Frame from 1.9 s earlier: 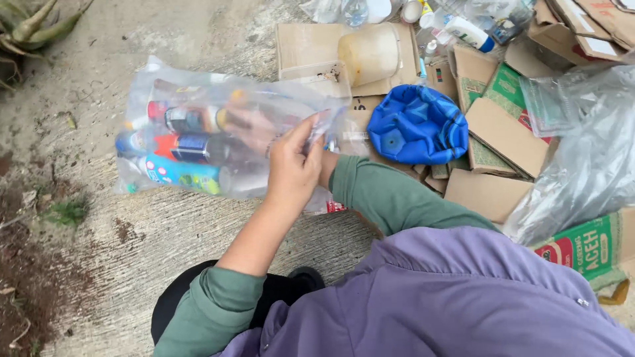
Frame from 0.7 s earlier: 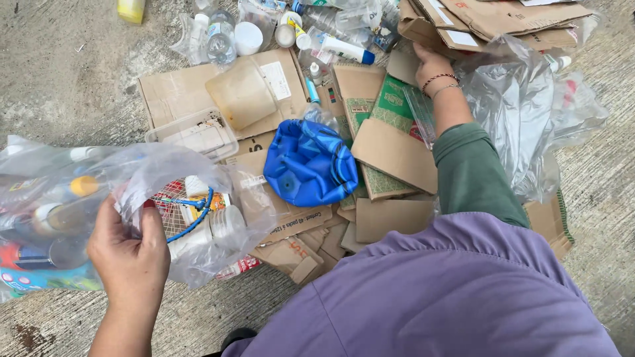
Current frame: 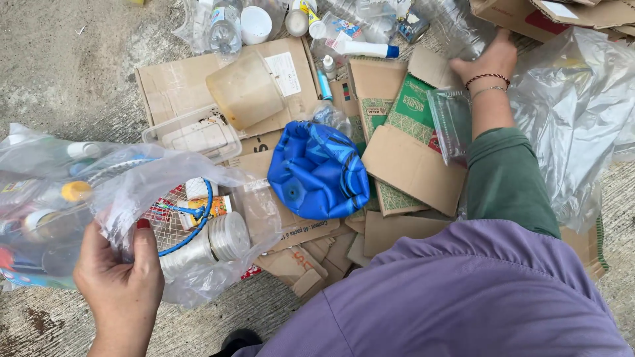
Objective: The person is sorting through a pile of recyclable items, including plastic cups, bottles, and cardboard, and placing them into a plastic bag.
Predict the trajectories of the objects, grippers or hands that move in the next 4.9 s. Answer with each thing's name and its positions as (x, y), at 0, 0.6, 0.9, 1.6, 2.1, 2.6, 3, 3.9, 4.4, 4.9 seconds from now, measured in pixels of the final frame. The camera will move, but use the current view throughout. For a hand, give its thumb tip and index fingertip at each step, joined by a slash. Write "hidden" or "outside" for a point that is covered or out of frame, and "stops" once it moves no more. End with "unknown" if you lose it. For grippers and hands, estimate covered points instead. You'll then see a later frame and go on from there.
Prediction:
clear plastic bag of recyclables: (124, 216) (20, 296) outside (9, 323) (43, 297) (15, 329) outside outside hidden hidden
large clear bottle with teal cap: (458, 27) (340, 108) (295, 199) (163, 235) (157, 252) (71, 267) (17, 334) (17, 299) hidden hidden
stack of clear plastic cups: (206, 245) (168, 299) hidden hidden hidden hidden hidden hidden hidden hidden
left hand: (144, 225)/(130, 206) (113, 246)/(117, 230) (117, 261)/(121, 250) (140, 289)/(141, 282) (182, 280)/(173, 262) (123, 272)/(123, 260) (60, 273)/(69, 259) outside unknown
right hand: (453, 56)/(498, 25) (470, 142)/(435, 102) (381, 217)/(357, 173) (258, 251)/(240, 212) (243, 248)/(237, 227) (175, 252)/(171, 234) (236, 265)/(232, 249) (264, 217)/(273, 191) unknown

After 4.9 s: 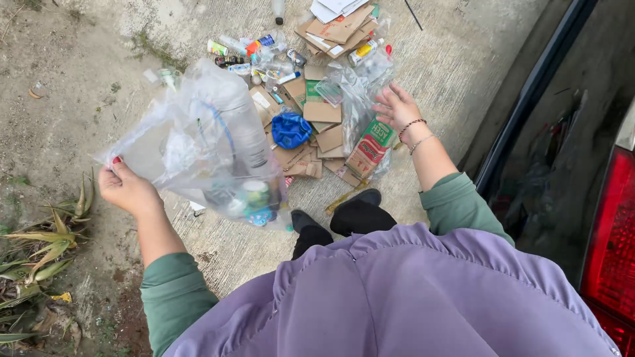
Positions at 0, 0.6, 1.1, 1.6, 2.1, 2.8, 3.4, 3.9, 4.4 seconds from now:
clear plastic bag of recyclables: (208, 147) (271, 44) outside outside outside outside outside outside outside
left hand: (114, 161)/(122, 160) (160, 88)/(164, 89) (189, 54)/(189, 57) (255, 103)/(254, 107) (385, 116)/(375, 124) (446, 51)/(447, 56) (392, 15)/(400, 26) outside outside
right hand: (385, 92)/(390, 85) outside outside outside outside outside outside outside outside

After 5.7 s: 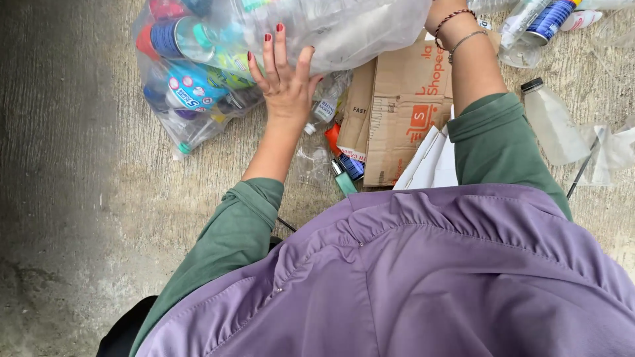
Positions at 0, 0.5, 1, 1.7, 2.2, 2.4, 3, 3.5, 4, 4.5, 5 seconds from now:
stack of clear plastic cups: hidden hidden hidden (441, 134) (472, 189) (459, 157) (455, 147) (397, 192) (402, 180) (404, 161) (381, 128)
small clear plastic cup: (314, 164) (314, 164) (351, 176) (402, 235) (404, 250) (390, 235) (353, 181) (333, 195) (327, 191) (346, 155) (321, 124)
clear plastic cup with wide rim: (595, 157) (595, 157) (595, 157) (595, 157) (595, 157) (595, 157) (595, 157) (595, 157) (595, 157) (595, 157) (626, 112)
black drinking straw: (585, 164) (585, 164) (585, 164) (585, 164) (585, 164) (585, 164) (585, 164) (585, 164) (585, 164) (585, 164) (609, 117)
left hand: (320, 80)/(310, 51) (331, 152)/(295, 130) (342, 188)/(326, 163) (370, 192)/(357, 143) (382, 203)/(366, 153) (378, 208)/(364, 157) (341, 137)/(342, 145) (365, 146)/(341, 136) (333, 127)/(342, 119) (345, 119)/(344, 111) (328, 106)/(327, 119)

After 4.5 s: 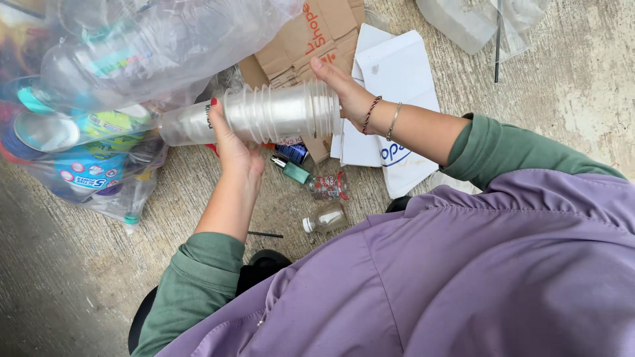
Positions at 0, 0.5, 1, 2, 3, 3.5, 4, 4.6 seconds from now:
stack of clear plastic cups: (260, 114) (263, 99) (273, 88) (283, 113) stops
small clear plastic cup: (184, 126) (194, 122) (212, 115) (231, 127) stops
clear plastic cup with wide rim: (508, 30) outside outside (295, 47) (326, 74) (324, 64) (332, 68) (337, 83)
black drinking straw: (498, 42) (485, 9) outside (287, 31) (315, 61) (329, 63) (362, 29) hidden
left hand: (219, 103)/(235, 100) (213, 100)/(232, 115) (222, 102)/(242, 123) (305, 94)/(278, 77) (339, 99)/(310, 69) (341, 101)/(305, 73) (343, 97)/(306, 75) (341, 109)/(305, 82)
right hand: (325, 55)/(318, 57) (461, 25)/outside outside (340, 58)/(327, 26) (330, 102)/(326, 57) (339, 87)/(335, 62) (376, 11)/(365, 15) outside

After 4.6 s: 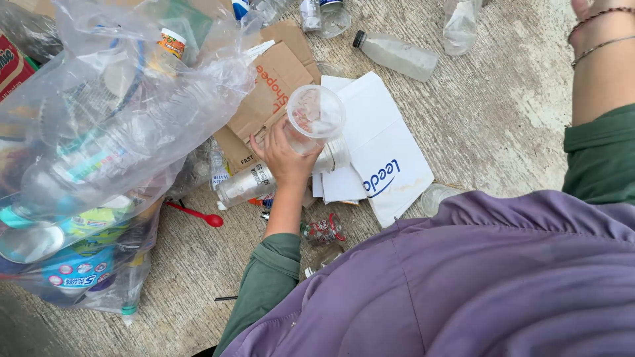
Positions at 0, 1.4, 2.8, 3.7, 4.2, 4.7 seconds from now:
stack of clear plastic cups: (281, 174) (281, 174) (196, 101) (287, 92) (306, 91) (321, 90)
small clear plastic cup: (233, 190) (233, 190) (303, 111) hidden hidden hidden
clear plastic cup with wide rim: (313, 119) (327, 97) (318, 128) hidden hidden (302, 142)
left hand: (323, 137)/(285, 116) (327, 111)/(292, 93) (261, 110)/(193, 97) (319, 117)/(246, 75) (340, 145)/(271, 88) (332, 150)/(270, 115)
right hand: outside (345, 104)/(342, 82) (329, 107)/(323, 99) (325, 151)/(289, 70) unknown

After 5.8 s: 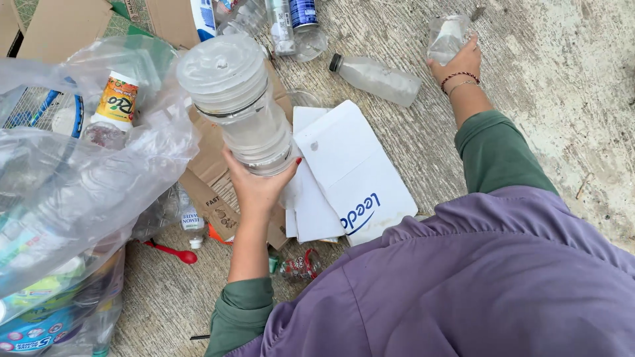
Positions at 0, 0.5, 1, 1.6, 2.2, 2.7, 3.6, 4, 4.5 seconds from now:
stack of clear plastic cups: (248, 124) (254, 117) (224, 99) (264, 121) (270, 111) (392, 165) outside outside outside
clear plastic cup with wide rim: (285, 188) (300, 179) (319, 151) (339, 169) (347, 177) hidden hidden hidden hidden
crumpled clear plastic cup: (449, 40) (472, 36) (362, 140) (350, 178) (355, 196) (412, 309) outside outside outside
left hand: (298, 161)/(235, 134) (308, 157)/(244, 126) (307, 136)/(245, 110) (328, 160)/(260, 133) (330, 166)/(267, 122) (432, 274)/(357, 178) outside outside outside
right hand: (427, 62)/(476, 31) (449, 56)/(486, 41) (368, 158)/(361, 117) (336, 202)/(350, 156) (343, 221)/(356, 162) (393, 314)/(402, 248) outside outside outside

